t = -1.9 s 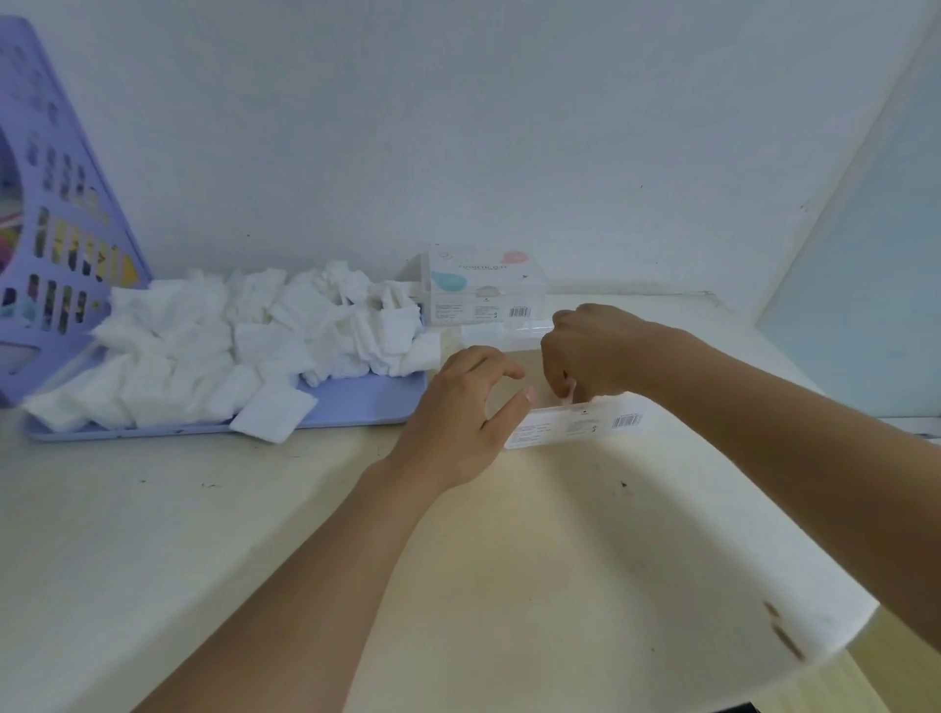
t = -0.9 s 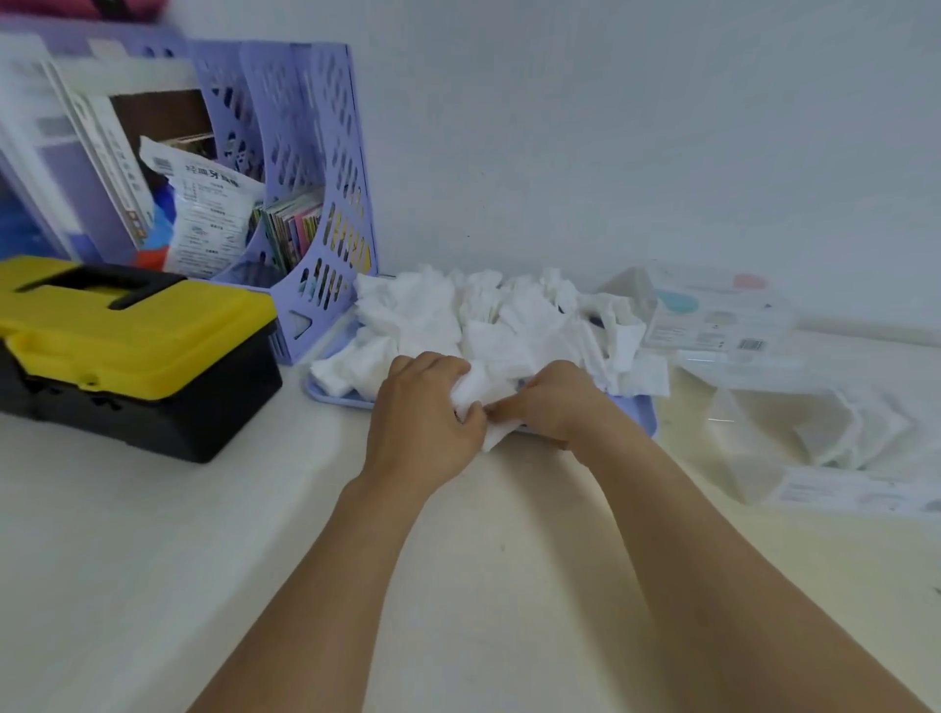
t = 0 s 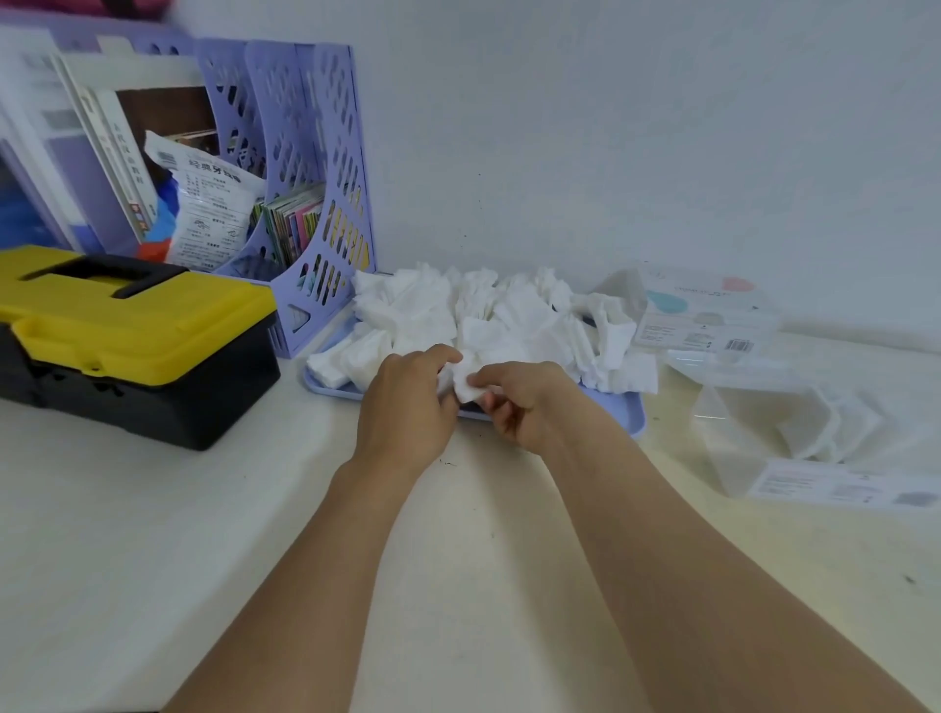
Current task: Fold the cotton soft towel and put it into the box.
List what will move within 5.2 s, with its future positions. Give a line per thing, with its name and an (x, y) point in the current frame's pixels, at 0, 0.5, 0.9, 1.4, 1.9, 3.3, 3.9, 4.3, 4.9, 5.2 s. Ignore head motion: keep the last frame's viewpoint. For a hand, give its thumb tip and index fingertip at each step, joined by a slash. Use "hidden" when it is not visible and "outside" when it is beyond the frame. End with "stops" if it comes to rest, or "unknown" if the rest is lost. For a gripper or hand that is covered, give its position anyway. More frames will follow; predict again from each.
stack of white cotton towels: (466, 381) (480, 383) (607, 350) (623, 361) (616, 367) (646, 371) (623, 367) (632, 378) (643, 375) (644, 376)
left hand: (449, 390)/(457, 354) (434, 371)/(445, 348) (554, 329)/(553, 329) (624, 363)/(636, 377) (582, 351)/(585, 351) (609, 361)/(638, 364) (601, 371)/(627, 361) (622, 354)/(640, 370) (644, 413)/(652, 363) (636, 400)/(663, 357)
right hand: (470, 389)/(479, 386) (488, 384)/(487, 381) (587, 369)/(564, 368) (612, 398)/(602, 381) (681, 339)/(677, 349) (660, 374)/(659, 365) (643, 371)/(639, 411) (638, 370)/(663, 410) (626, 381)/(642, 335) (630, 369)/(637, 311)

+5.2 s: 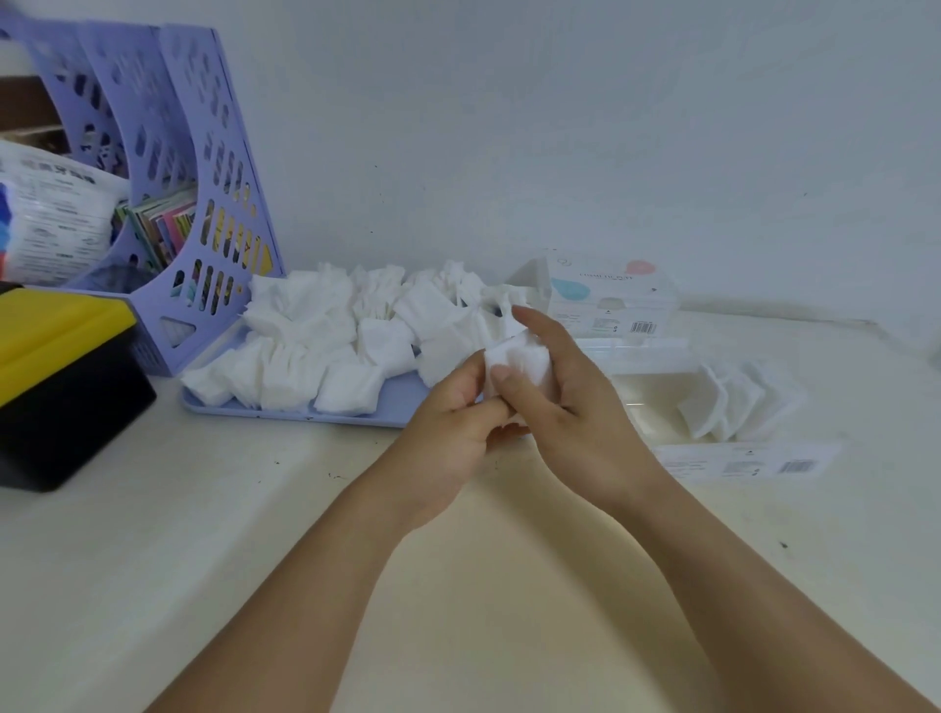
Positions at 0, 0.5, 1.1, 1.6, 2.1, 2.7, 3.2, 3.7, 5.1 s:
stack of white cotton towels: (518, 369) (514, 380) (525, 391) (516, 391) (517, 388) (532, 399) (530, 392) (525, 398) (511, 418)
left hand: (518, 394)/(542, 347) (491, 366)/(526, 349) (490, 398)/(529, 368) (487, 373)/(519, 370) (486, 359)/(517, 358) (507, 373)/(536, 363) (503, 373)/(533, 363) (502, 381)/(532, 372) (489, 380)/(514, 383)
right hand: (501, 364)/(510, 303) (519, 366)/(510, 342) (533, 390)/(527, 364) (523, 391)/(511, 353) (531, 381)/(528, 348) (543, 377)/(528, 359) (533, 374)/(525, 356) (532, 390)/(531, 360) (520, 419)/(510, 391)

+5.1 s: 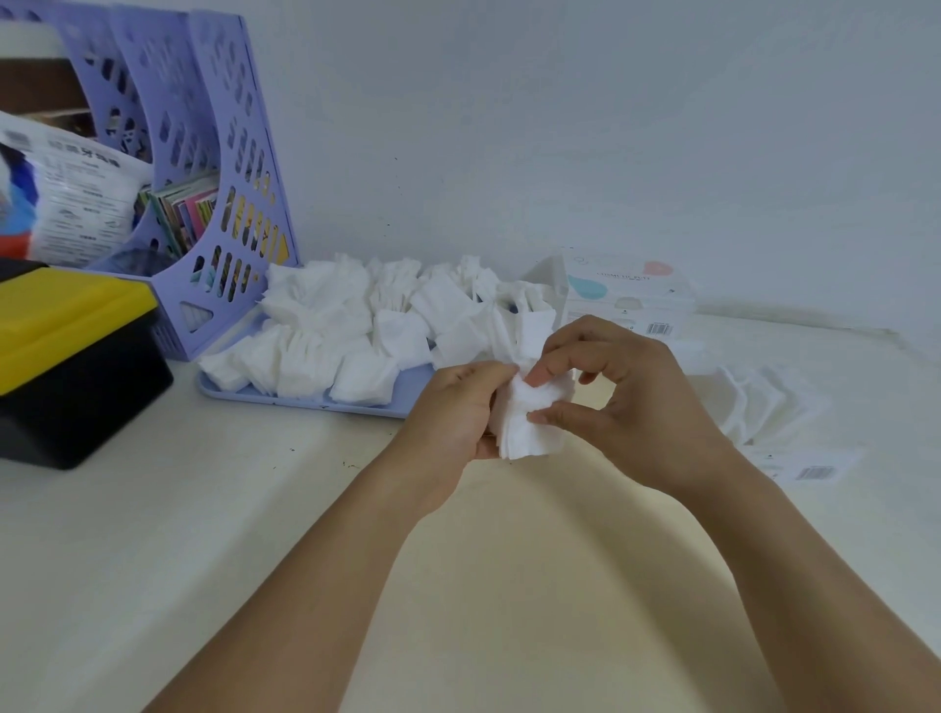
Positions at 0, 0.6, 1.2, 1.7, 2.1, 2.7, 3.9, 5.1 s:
stack of white cotton towels: (529, 413) (533, 415) (546, 395) (554, 365) (691, 381) (703, 419) (699, 405) (699, 405)
stack of white cotton towels: (363, 376) (363, 376) (363, 376) (363, 376) (363, 376) (363, 376) (341, 381) (560, 368)
left hand: (507, 374)/(532, 379) (509, 356)/(529, 390) (583, 393)/(573, 382) (555, 398)/(570, 372) (700, 398)/(663, 338) (696, 456)/(674, 426) (326, 369)/(290, 342) (612, 388)/(600, 358)
right hand: (538, 414)/(530, 385) (541, 414)/(538, 385) (548, 378)/(537, 364) (561, 379)/(551, 353) (713, 371)/(746, 390) (693, 391)/(706, 368) (334, 370)/(368, 372) (565, 418)/(561, 336)

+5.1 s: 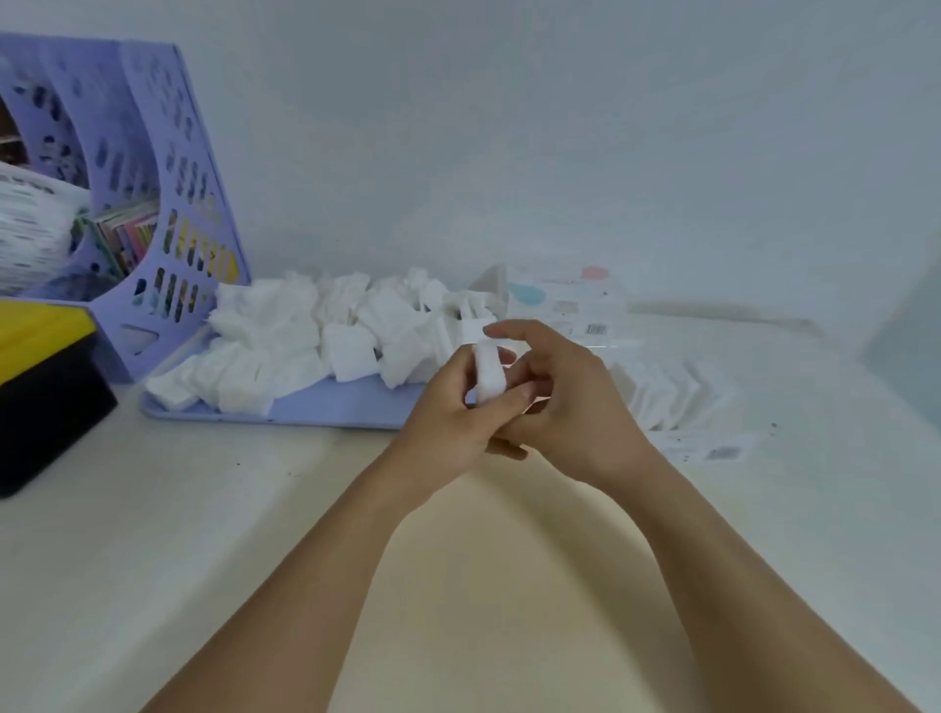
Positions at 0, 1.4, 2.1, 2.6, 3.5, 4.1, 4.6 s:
stack of white cotton towels: (488, 372) (586, 343) (612, 406) (612, 417) (620, 411) hidden hidden
stack of white cotton towels: (246, 382) (246, 382) (246, 382) (246, 382) (246, 382) (226, 381) (211, 379)
small bunch of white cotton towels: (172, 388) (172, 388) (172, 388) (172, 388) (172, 388) (172, 388) (226, 382)
left hand: (533, 388)/(524, 361) (620, 384)/(549, 296) (612, 448)/(589, 401) (609, 456)/(588, 399) (615, 458)/(595, 392) (320, 329)/(305, 320) (215, 396)/(195, 363)
right hand: (493, 418)/(485, 343) (601, 327)/(615, 304) (609, 387)/(632, 377) (587, 409)/(599, 402) (592, 394)/(576, 391) (410, 345)/(408, 353) (229, 408)/(263, 408)

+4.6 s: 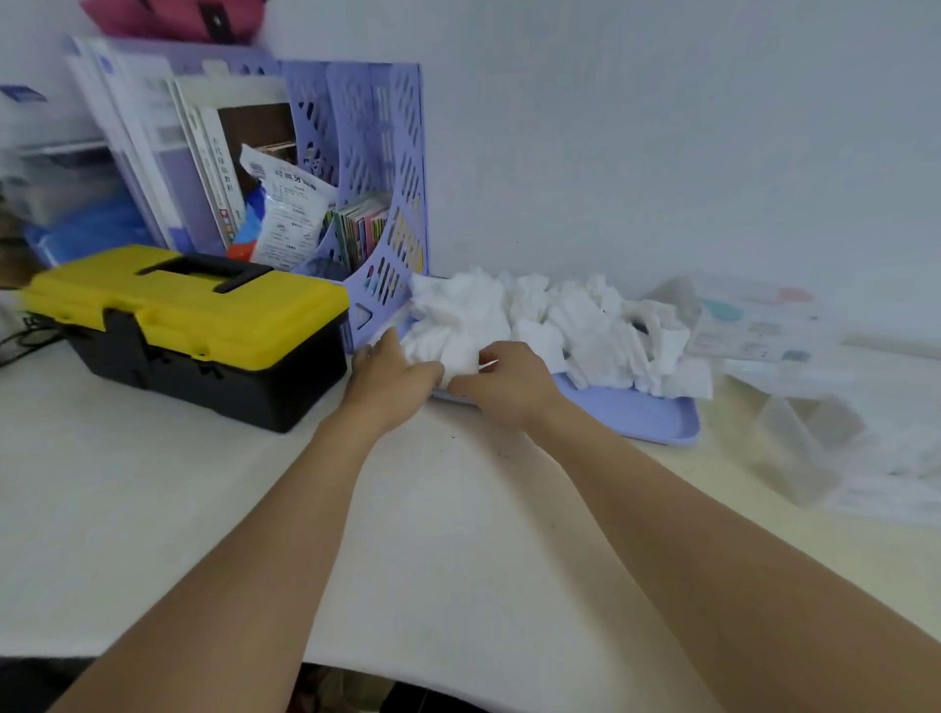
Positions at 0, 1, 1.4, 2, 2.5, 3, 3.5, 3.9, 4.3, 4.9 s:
stack of white cotton towels: (456, 357) (608, 369) (687, 384) (777, 361) (812, 405) (804, 400) (829, 384) (838, 378) (843, 372) (825, 404)
stack of white cotton towels: (422, 348) (571, 365) (608, 387) stops
small bunch of white cotton towels: (449, 363) (545, 363) (578, 389) stops
left hand: (438, 372)/(407, 341) (578, 382)/(550, 340) (609, 410)/(567, 345) (825, 361)/(780, 351) (813, 440)/(853, 393) (819, 438)/(806, 378) (820, 410)/(808, 357) (850, 399)/(833, 367) (846, 383)/(846, 388) (798, 401)/(805, 392)
right hand: (450, 384)/(471, 388) (593, 390)/(642, 399) (683, 403)/(705, 412) (771, 409)/(801, 368) (818, 395)/(792, 366) (820, 417)/(815, 390) (840, 400)/(832, 354) (862, 351)/(837, 306) (852, 382)/(832, 338) (840, 388)/(866, 395)

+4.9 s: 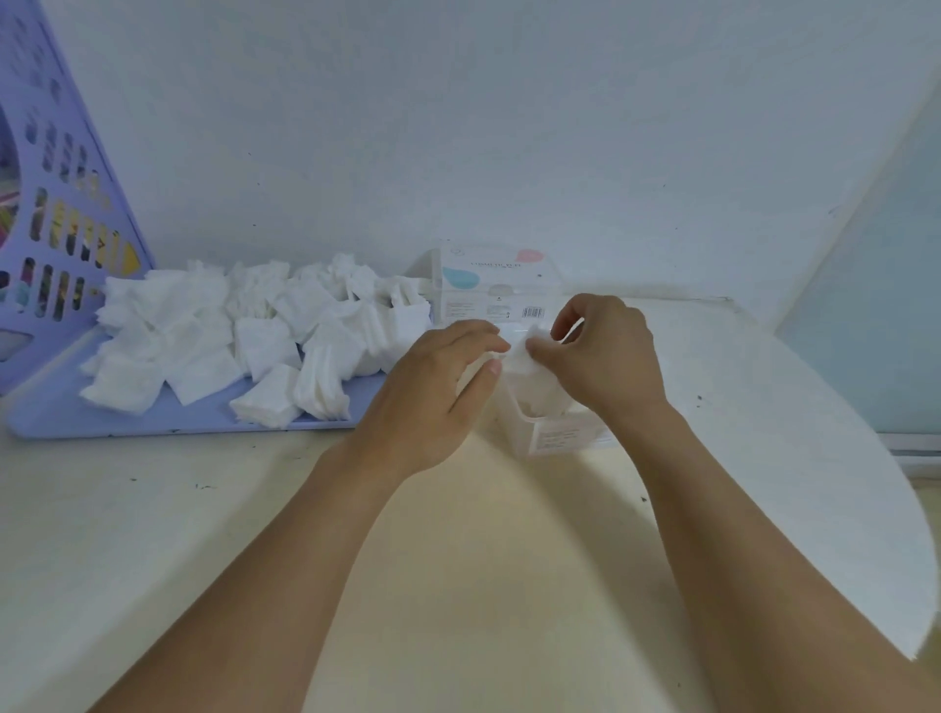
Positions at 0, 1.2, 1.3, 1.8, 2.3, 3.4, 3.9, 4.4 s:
stack of white cotton towels: (525, 357) (524, 383) stops
stack of white cotton towels: (321, 382) (321, 382) (321, 382) (340, 384) (407, 372) (454, 363) (465, 349) (444, 348)
small bunch of white cotton towels: (266, 398) (266, 398) (266, 398) (272, 386) (289, 390) (423, 306) (431, 314) (422, 343)
left hand: (492, 360)/(505, 349) (275, 299)/(271, 283) (244, 342)/(231, 330) (294, 389)/(274, 387) (312, 394)/(294, 388) (418, 342)/(447, 315) (422, 350)/(457, 329) (418, 374)/(426, 314)
right hand: (536, 340)/(555, 343) (409, 331)/(431, 336) (301, 366)/(363, 389) (340, 373)/(368, 394) (412, 375)/(403, 367) (462, 357)/(444, 337) (471, 358)/(457, 339) (438, 353)/(437, 303)

